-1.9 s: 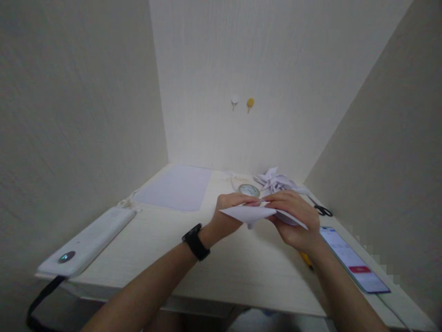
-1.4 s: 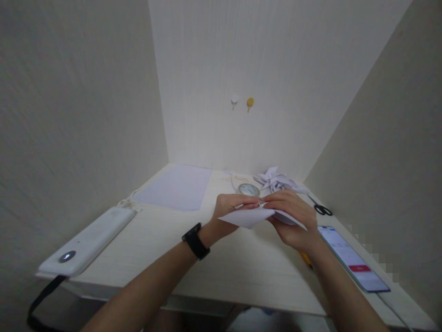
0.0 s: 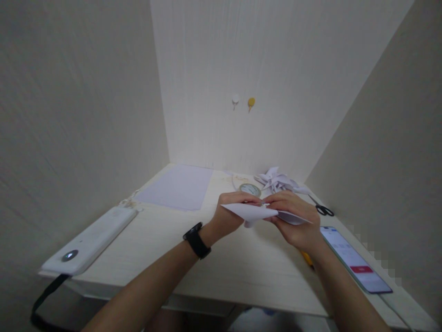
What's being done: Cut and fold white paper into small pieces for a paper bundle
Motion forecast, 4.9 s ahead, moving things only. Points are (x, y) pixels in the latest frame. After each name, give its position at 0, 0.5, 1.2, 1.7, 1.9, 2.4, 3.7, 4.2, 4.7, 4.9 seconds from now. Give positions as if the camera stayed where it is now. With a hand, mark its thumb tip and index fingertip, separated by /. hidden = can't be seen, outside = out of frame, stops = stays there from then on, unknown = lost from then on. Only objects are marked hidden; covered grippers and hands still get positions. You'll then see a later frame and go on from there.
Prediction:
white paper pinwheel: (263, 211) (262, 213) (262, 213) (262, 213) (262, 214) (264, 215) (265, 210) (272, 187) (260, 175) (257, 175)
left hand: (261, 207)/(261, 206) (260, 205)/(260, 204) (259, 203)/(260, 203) (261, 210)/(263, 207) (261, 209)/(264, 208) (259, 205)/(262, 206) (258, 208)/(265, 206) (258, 208)/(258, 208) (248, 198)/(248, 200) (248, 198)/(248, 199)
right hand: (267, 215)/(265, 212) (267, 213)/(264, 211) (269, 212)/(262, 211) (269, 213)/(262, 211) (269, 212)/(262, 211) (271, 213)/(263, 211) (269, 207)/(267, 203) (274, 190)/(278, 185) (274, 189)/(275, 186) (269, 192)/(270, 191)

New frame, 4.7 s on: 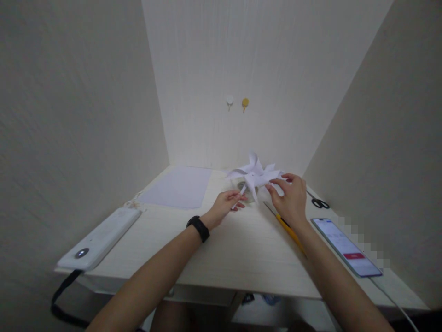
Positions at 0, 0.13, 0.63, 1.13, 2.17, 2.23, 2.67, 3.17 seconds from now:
white paper pinwheel: (254, 172) (252, 173) (249, 173) (249, 172) (277, 176) stops
left hand: (245, 194)/(245, 196) (245, 195)/(245, 195) (247, 202)/(246, 200) (247, 204)/(243, 199) (244, 203)/(244, 197) (244, 204)/(244, 198) (240, 203)/(241, 199) (203, 210)/(195, 204)
right hand: (269, 185)/(270, 182) (264, 188)/(265, 187) (256, 192)/(257, 182) (240, 210)/(235, 205) (288, 195)/(291, 197) (289, 197)/(292, 199) (287, 198)/(293, 202) (280, 198)/(282, 201)

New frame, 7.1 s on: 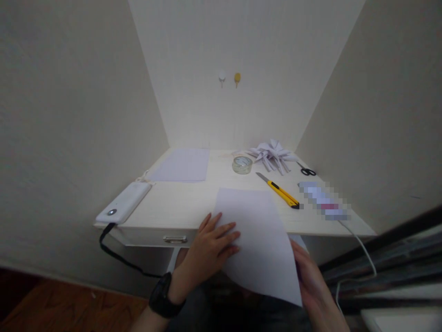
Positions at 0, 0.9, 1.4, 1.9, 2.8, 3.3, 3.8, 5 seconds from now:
white paper sheet: (256, 238) (227, 248) (224, 243) (245, 245) (223, 250) (236, 308) (196, 296) (224, 293)

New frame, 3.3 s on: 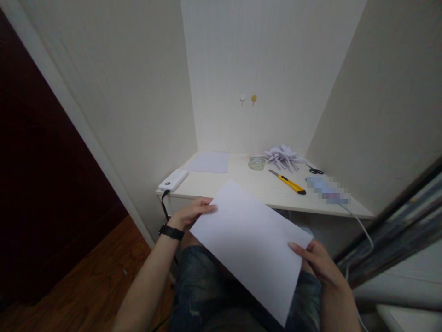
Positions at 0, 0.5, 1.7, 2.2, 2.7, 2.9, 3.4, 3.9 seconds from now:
white paper sheet: (250, 242) (223, 232) (242, 229) (255, 226) (247, 243) (246, 230) (232, 205) (242, 171)
left hand: (216, 208)/(218, 210) (202, 234)/(198, 243) (204, 218)/(201, 221) (204, 223)/(202, 216) (197, 204)/(206, 205) (210, 206)/(213, 198) (227, 178)/(237, 168) (233, 165)/(231, 164)

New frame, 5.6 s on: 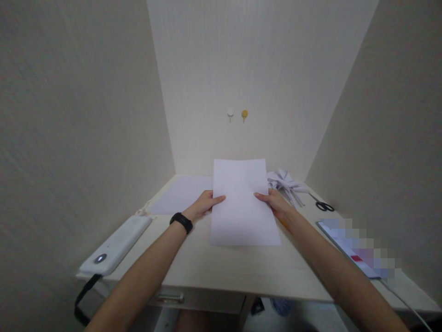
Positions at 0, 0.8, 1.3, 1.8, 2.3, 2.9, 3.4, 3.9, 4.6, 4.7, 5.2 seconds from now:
white paper sheet: (242, 200) (244, 203) (243, 200) (233, 201) (233, 204) (226, 210) (240, 225) (247, 226) (251, 241) (251, 242) (251, 236)
left hand: (227, 200)/(227, 199) (227, 205)/(227, 205) (216, 184)/(220, 189) (212, 183)/(211, 182) (213, 184)/(211, 186) (212, 191)/(208, 184) (229, 202)/(226, 193) (232, 199)/(228, 191) (236, 207)/(234, 200) stops
right hand: (255, 197)/(253, 193) (258, 207)/(255, 199) (261, 197)/(259, 191) (259, 217)/(244, 201) (259, 217)/(245, 203) (257, 213)/(249, 208) (254, 194)/(246, 197) (250, 205)/(251, 197) (248, 204)/(254, 202) (248, 204)/(256, 203) (253, 201)/(261, 199)

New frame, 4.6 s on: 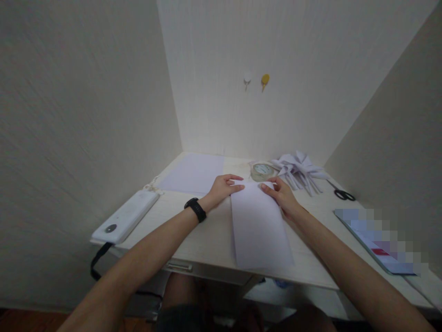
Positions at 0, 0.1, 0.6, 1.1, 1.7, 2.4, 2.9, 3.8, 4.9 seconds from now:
white paper sheet: (260, 223) (260, 223) (260, 218) (262, 220) (263, 221) (262, 220) (263, 221) (262, 221) (255, 204)
left hand: (246, 188)/(243, 181) (246, 187)/(243, 181) (245, 185)/(243, 180) (246, 183)/(244, 180) (245, 183)/(243, 178) (245, 184)/(241, 177) (245, 184)/(242, 178) (243, 180)/(242, 179) (234, 173)/(233, 174)
right hand: (260, 185)/(265, 184) (260, 185)/(267, 185) (265, 183)/(273, 182) (266, 183)/(271, 183) (266, 183)/(271, 182) (266, 183)/(273, 180) (267, 183)/(271, 181) (267, 181)/(272, 175) (260, 189)/(261, 186)

